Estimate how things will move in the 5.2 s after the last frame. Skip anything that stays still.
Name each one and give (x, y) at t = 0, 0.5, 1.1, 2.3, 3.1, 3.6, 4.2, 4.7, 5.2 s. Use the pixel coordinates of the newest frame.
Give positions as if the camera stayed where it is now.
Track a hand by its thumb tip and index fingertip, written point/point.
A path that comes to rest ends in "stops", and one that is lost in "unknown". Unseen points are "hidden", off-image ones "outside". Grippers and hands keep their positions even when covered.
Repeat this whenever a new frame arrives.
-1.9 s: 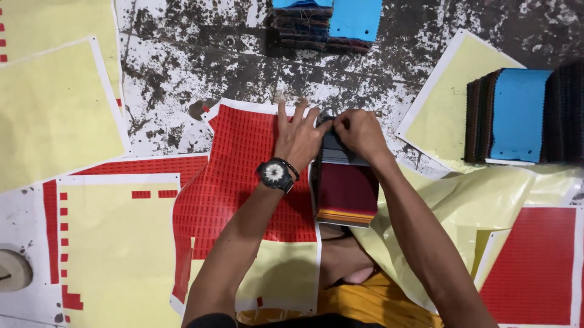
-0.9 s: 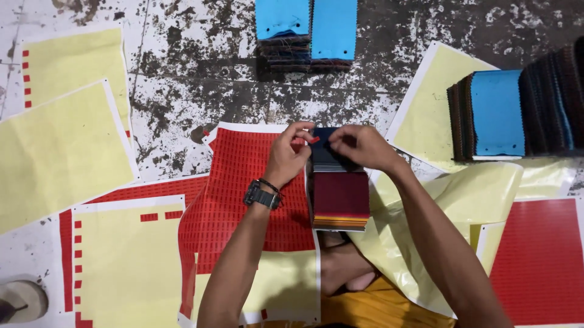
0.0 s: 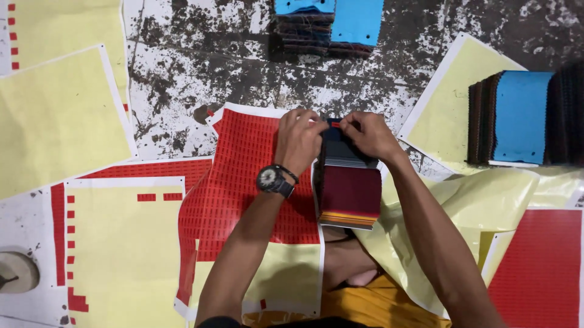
left hand: (316, 133)/(325, 129) (321, 133)/(332, 128) (322, 141)/(336, 121) (320, 132)/(332, 129) (313, 126)/(322, 109) (329, 127)/(341, 113) (314, 128)/(325, 120) (322, 121)/(331, 109) (323, 121)/(334, 111)
right hand: (342, 126)/(341, 128) (351, 128)/(350, 118) (351, 140)/(347, 136) (339, 129)/(340, 128) (348, 154)/(345, 144) (346, 142)/(346, 141) (342, 128)/(340, 130) (337, 137)/(334, 134) (340, 136)/(337, 136)

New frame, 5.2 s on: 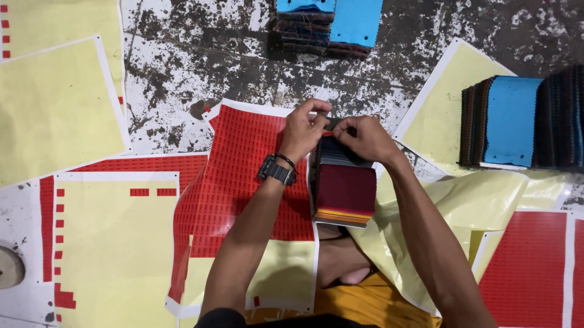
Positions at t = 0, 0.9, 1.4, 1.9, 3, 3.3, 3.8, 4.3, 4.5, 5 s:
left hand: (320, 119)/(331, 109) (320, 132)/(328, 132) (312, 116)/(318, 106) (340, 114)/(346, 108) (332, 116)/(332, 108) (333, 117)/(333, 109) (315, 118)/(318, 111) (329, 127)/(328, 114) (330, 129)/(326, 114) (315, 112)/(314, 105)
right hand: (336, 135)/(333, 134) (343, 131)/(340, 117) (348, 153)/(349, 148) (336, 143)/(331, 140) (340, 142)/(336, 143) (333, 143)/(330, 142) (342, 132)/(338, 131) (337, 131)/(334, 130) (339, 131)/(342, 117) (353, 131)/(356, 132)

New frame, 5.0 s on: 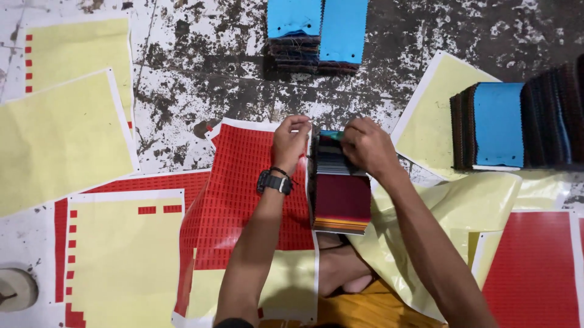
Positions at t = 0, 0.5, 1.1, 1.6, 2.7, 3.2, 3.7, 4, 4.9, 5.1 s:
fabric swatch stack with blue top: (342, 184) (344, 186) (340, 186) (342, 187) (341, 186) (342, 189) (342, 188) (342, 186) (343, 207) (344, 209)
left hand: (306, 127)/(305, 121) (330, 118)/(338, 119) (314, 142)/(316, 131) (311, 135)/(313, 127) (325, 135)/(329, 127) (327, 148)/(334, 154) (325, 173)/(321, 135) (334, 166)/(329, 146) (329, 199)/(342, 191) (333, 231)/(345, 206)
right hand: (344, 143)/(347, 144) (330, 154)/(326, 154) (334, 145)/(330, 145) (332, 142)/(330, 141) (343, 158)/(344, 153) (342, 185)/(331, 140) (346, 164)/(329, 126) (344, 151)/(331, 126) (345, 221)/(336, 210) (346, 216)/(330, 214)

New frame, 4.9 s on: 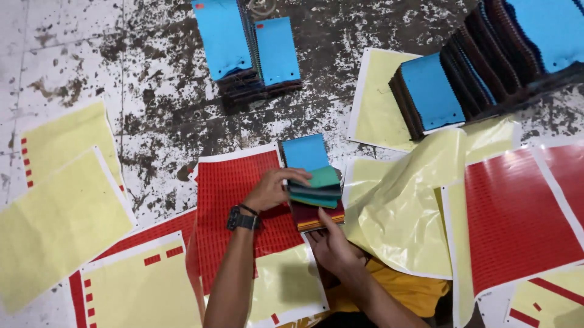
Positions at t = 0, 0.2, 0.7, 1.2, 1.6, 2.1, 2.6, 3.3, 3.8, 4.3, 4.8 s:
fabric swatch stack with blue top: (316, 199) (318, 200) (317, 199) (321, 203) (317, 197) (305, 168) (307, 174) (307, 173) (309, 174) stops
left hand: (301, 195)/(309, 184) (308, 219)/(314, 195) (312, 223)/(310, 196) (310, 216)/(316, 179) (305, 206)/(316, 177) (274, 159)/(286, 127) (276, 147)/(284, 126) (289, 145)/(289, 134) (296, 144)/(282, 128) (288, 150)/(284, 134) (275, 147)/(282, 132)
right hand: (320, 210)/(314, 204) (323, 206)/(314, 211) (322, 203)/(313, 208) (333, 214)/(340, 235) (318, 210)/(322, 198) (312, 163)/(312, 147) (302, 156)/(295, 135) (311, 159)/(304, 153) (303, 147)/(324, 111) (308, 158)/(307, 137) (315, 149)/(316, 138)

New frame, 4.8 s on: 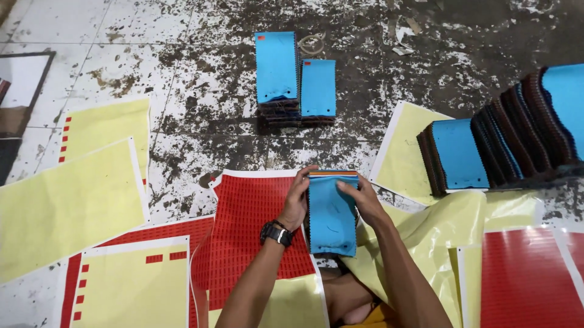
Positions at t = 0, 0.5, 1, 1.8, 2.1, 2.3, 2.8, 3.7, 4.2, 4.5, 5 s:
left hand: (306, 178)/(315, 164) (328, 194)/(307, 161) (334, 200)/(312, 163) (322, 185)/(323, 181) (326, 186)/(324, 183) (320, 185)/(323, 179) (319, 193)/(324, 173) (310, 170)/(308, 162) (316, 174)/(314, 163) (318, 175)/(314, 165) (314, 174)/(308, 163)
right hand: (340, 186)/(342, 176) (336, 181)/(336, 179) (328, 182)/(328, 186) (337, 172)/(326, 182) (333, 177)/(328, 166) (332, 181)/(328, 175) (325, 175)/(326, 176) (323, 180)/(322, 179) (323, 179)/(322, 178) (327, 182)/(322, 179) (323, 177)/(333, 182)

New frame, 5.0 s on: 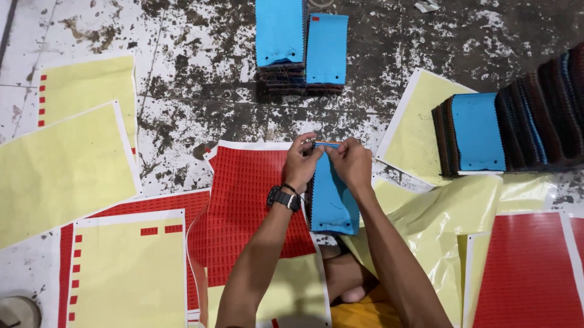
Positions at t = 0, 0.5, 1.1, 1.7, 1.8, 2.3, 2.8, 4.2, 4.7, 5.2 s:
fabric swatch stack with blue top: (335, 190) (336, 192) (338, 197) (343, 185) (354, 151) (340, 47) (331, 38) (331, 45) stops
fabric swatch stack with blue top: hidden hidden hidden hidden (340, 206) (340, 206) (340, 206) (340, 206) (326, 188) (319, 184)
left hand: (320, 148)/(313, 135) (320, 152)/(304, 129) (322, 162)/(300, 133) (327, 180)/(305, 136) (334, 190)/(329, 140) (337, 74)/(325, 76) (326, 69)/(312, 88) (317, 106)/(310, 107) (328, 176)/(312, 166) (330, 182)/(303, 166)
right hand: (329, 151)/(339, 156) (343, 158)/(377, 133) (340, 181)/(352, 153) (356, 164)/(361, 152) (369, 138)/(371, 122) (353, 16)/(345, 22) (340, 6)/(336, 22) unknown

